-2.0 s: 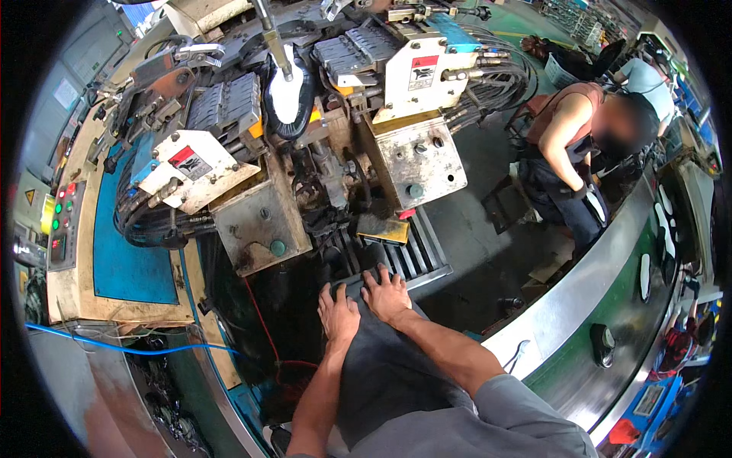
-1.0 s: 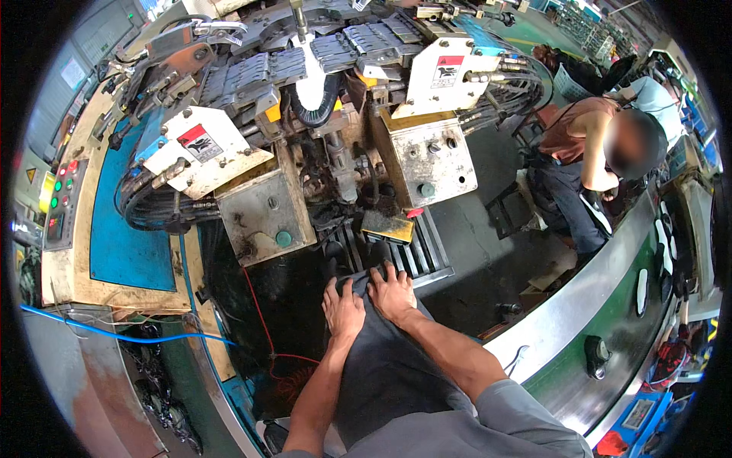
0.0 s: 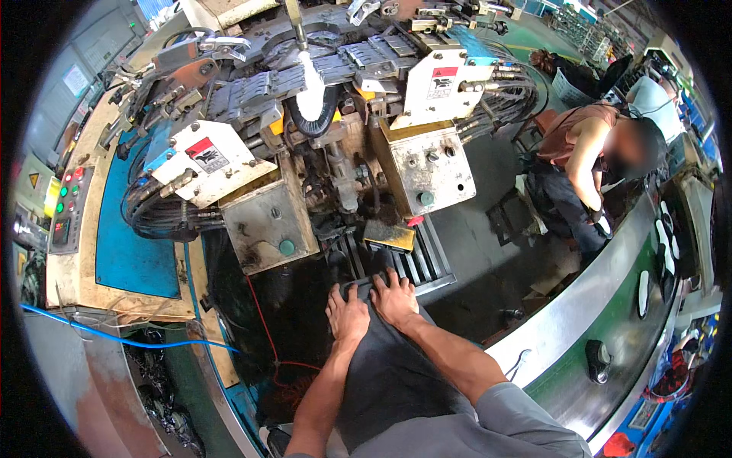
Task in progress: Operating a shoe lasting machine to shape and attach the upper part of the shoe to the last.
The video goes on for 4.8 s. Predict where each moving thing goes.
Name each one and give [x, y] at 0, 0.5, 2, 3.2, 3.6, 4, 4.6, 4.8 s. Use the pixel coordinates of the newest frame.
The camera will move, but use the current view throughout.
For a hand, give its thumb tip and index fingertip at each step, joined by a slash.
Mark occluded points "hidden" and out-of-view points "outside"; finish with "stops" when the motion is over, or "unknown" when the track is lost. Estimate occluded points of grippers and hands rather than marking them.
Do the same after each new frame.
black shoe on a last with white insole: [311, 96] [311, 96] [281, 225] hidden hidden hidden hidden hidden
black shoe on a last with white insole: [598, 361] [598, 361] [598, 361] [598, 361] [598, 361] [585, 363] [559, 388] [536, 386]
left hand: [360, 303]/[353, 286] [360, 299]/[352, 284] [293, 279]/[255, 258] [270, 357]/[269, 343] [393, 318]/[400, 303] [301, 315]/[303, 307] [394, 316]/[401, 310] [475, 335]/[484, 316]
right hand: [373, 293]/[377, 277] [379, 293]/[383, 276] [387, 289]/[391, 272] [398, 310]/[403, 293] [553, 381]/[563, 370] [583, 375]/[603, 360] [559, 379]/[567, 382] [551, 377]/[536, 372]

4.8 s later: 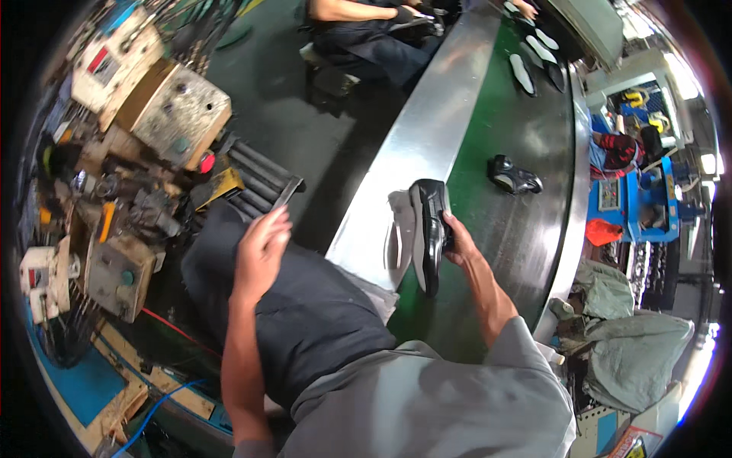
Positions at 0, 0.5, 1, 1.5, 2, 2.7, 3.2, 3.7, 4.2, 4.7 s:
black shoe on a last with white insole: [429, 234] [230, 320] [234, 317] [248, 307] [251, 305] [152, 277] [62, 206] [66, 210] [53, 182] [41, 176]
left hand: [281, 234]/[279, 208] [208, 270]/[202, 253] [210, 269]/[208, 254] [221, 262]/[220, 243] [239, 270]/[222, 258] [166, 271]/[159, 250] [207, 274]/[197, 267] stops
right hand: [447, 212]/[429, 216] [246, 263]/[243, 242] [228, 276]/[225, 243] [242, 267]/[241, 242] [248, 274]/[247, 242] [244, 307]/[205, 291] [99, 222]/[81, 200] [115, 236]/[83, 220] [77, 207]/[59, 181] [63, 206]/[46, 180]

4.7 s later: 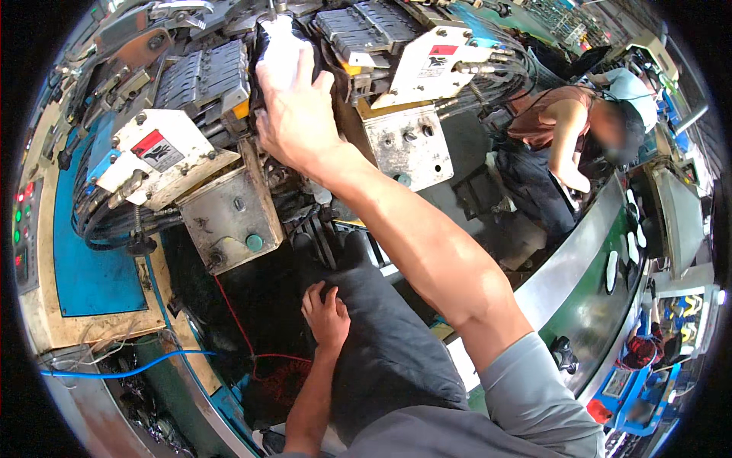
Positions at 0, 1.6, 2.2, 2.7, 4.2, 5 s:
black shoe on a last with white insole: [282, 57] [298, 73] stops
black shoe on a last with white insole: [564, 355] [561, 358] [532, 382] [457, 360] [426, 371] [419, 361]
left hand: [337, 301]/[335, 290] [270, 305]/[274, 297] [449, 316]/[452, 308] [430, 287]/[436, 273] [380, 324]/[387, 302] [377, 296]/[376, 285]
right hand: [265, 116]/[268, 65] [549, 359]/[560, 356] [510, 387]/[517, 381] [439, 366]/[444, 329] [430, 316]/[410, 302] [423, 384]/[404, 372]

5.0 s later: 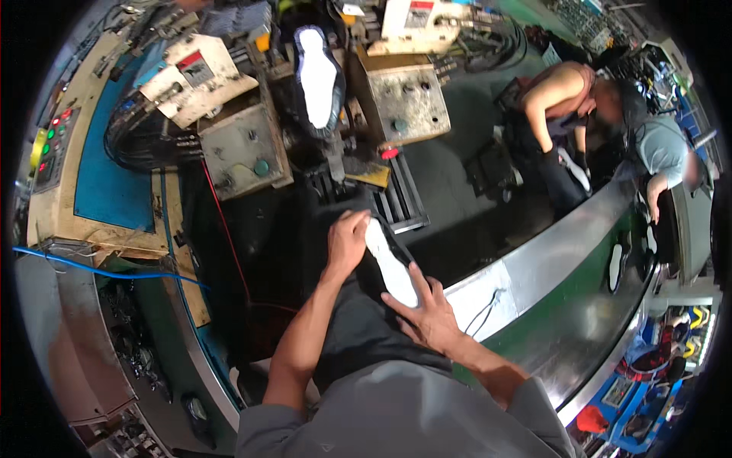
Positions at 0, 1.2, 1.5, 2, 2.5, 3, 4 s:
black shoe on a last with white insole: [316, 80] [275, 209] [309, 239] [313, 239] [317, 218] [305, 206] [174, 370]
black shoe on a last with white insole: [391, 263] [323, 51] [309, 58] [305, 44] [303, 43] [294, 43] [316, 27]
left hand: [365, 220]/[366, 211] [270, 226]/[268, 203] [302, 247]/[296, 229] [309, 248]/[297, 231] [316, 248]/[300, 224] [324, 250]/[289, 214] [207, 387]/[181, 375]
right hand: [404, 321]/[383, 299] [326, 108]/[309, 72] [310, 118]/[296, 80] [306, 90]/[301, 61] [293, 36]/[292, 9] [288, 56]/[285, 31] [372, 221]/[370, 220]

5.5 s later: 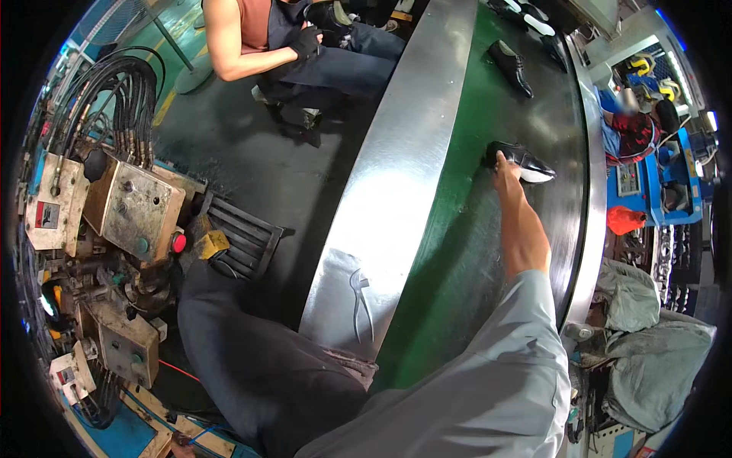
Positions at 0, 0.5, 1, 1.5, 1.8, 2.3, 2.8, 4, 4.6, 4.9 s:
black shoe on a last with white insole: [520, 163] [490, 192] [440, 278] [240, 381] [216, 412] [222, 399] [230, 396] [186, 430] [198, 408] [172, 356]
left hand: [170, 421]/[173, 414] [172, 416]/[166, 404] [182, 391]/[177, 379] [191, 365]/[174, 341] [178, 386]/[171, 371] [188, 373]/[180, 356] [204, 378]/[190, 361] [172, 414]/[165, 399] [181, 395]/[179, 385] [90, 350]/[89, 337]
right hand: [483, 153]/[491, 158] [480, 217]/[483, 226] [432, 302]/[460, 273] [256, 399]/[265, 345] [199, 397]/[186, 355] [200, 372]/[194, 345] [204, 366]/[206, 345] [238, 432]/[188, 418] [248, 415]/[221, 424] [220, 395]/[186, 385]

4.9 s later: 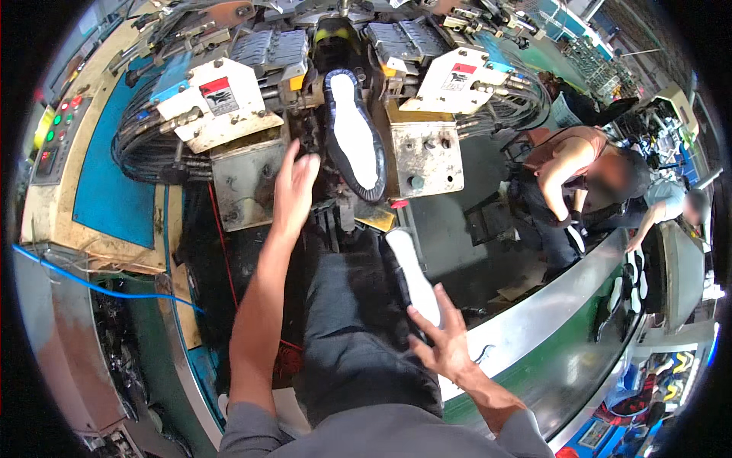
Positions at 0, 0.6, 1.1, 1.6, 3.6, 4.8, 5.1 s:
black shoe on a last with white insole: [353, 133] [295, 282] [298, 331] [316, 291] [160, 424] hidden hidden
black shoe on a last with white insole: [412, 281] [353, 104] [340, 119] [337, 101] [343, 64] stops
left hand: [320, 160]/[309, 147] [283, 308]/[285, 258] [266, 336]/[309, 310] [300, 291]/[317, 272] [197, 435]/[185, 425] [179, 168]/[178, 155] [177, 169]/[177, 157]
right hand: [414, 340]/[411, 311] [355, 168]/[342, 125] [342, 178]/[334, 140] [334, 112]/[331, 83] [367, 266]/[365, 260] [354, 273]/[363, 250] [353, 273]/[362, 251]

